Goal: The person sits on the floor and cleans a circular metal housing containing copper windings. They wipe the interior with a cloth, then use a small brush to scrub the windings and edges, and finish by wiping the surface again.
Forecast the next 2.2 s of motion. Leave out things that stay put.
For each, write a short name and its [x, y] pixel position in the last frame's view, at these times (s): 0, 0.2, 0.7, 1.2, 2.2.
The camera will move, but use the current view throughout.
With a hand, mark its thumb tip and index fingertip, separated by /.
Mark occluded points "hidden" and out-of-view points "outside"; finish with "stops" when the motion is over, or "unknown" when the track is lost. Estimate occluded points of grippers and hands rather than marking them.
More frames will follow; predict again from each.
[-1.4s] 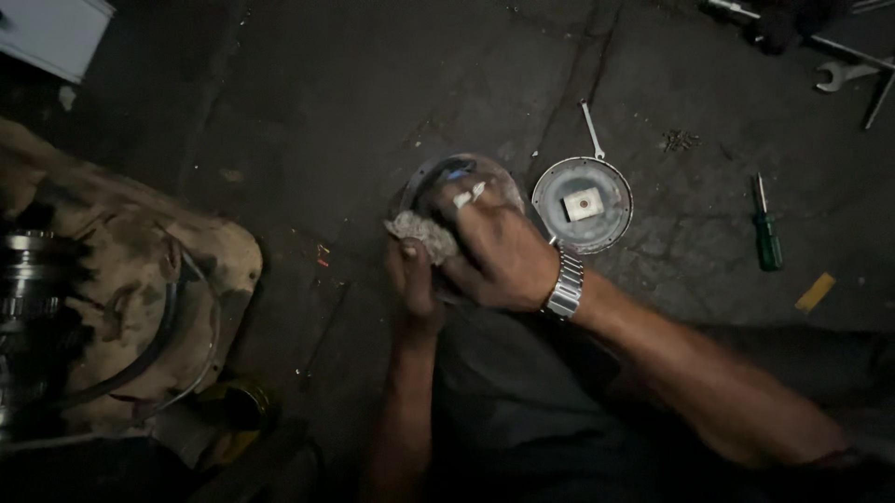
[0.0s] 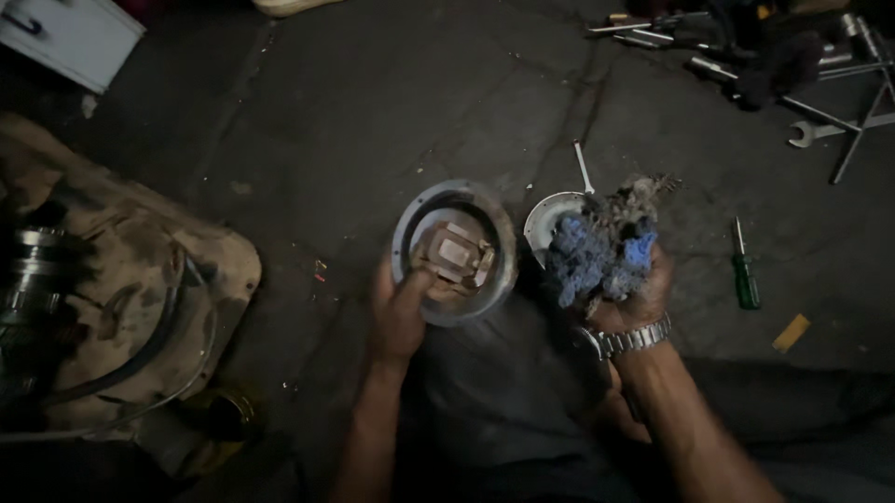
circular metal housing with copper windings: [453, 253] [414, 238] [466, 261] [467, 262] [474, 265]
blue and grey cleaning cloth: [604, 246] [613, 267] [592, 284] [555, 286] [657, 309]
left hand: [425, 265]/[430, 230] [390, 249]/[376, 215] [490, 320]/[527, 289] [507, 323]/[436, 230] [500, 330]/[445, 221]
right hand: [647, 232]/[605, 212] [649, 246]/[610, 232] [628, 270]/[609, 267] [577, 266]/[583, 229] [675, 291]/[705, 253]

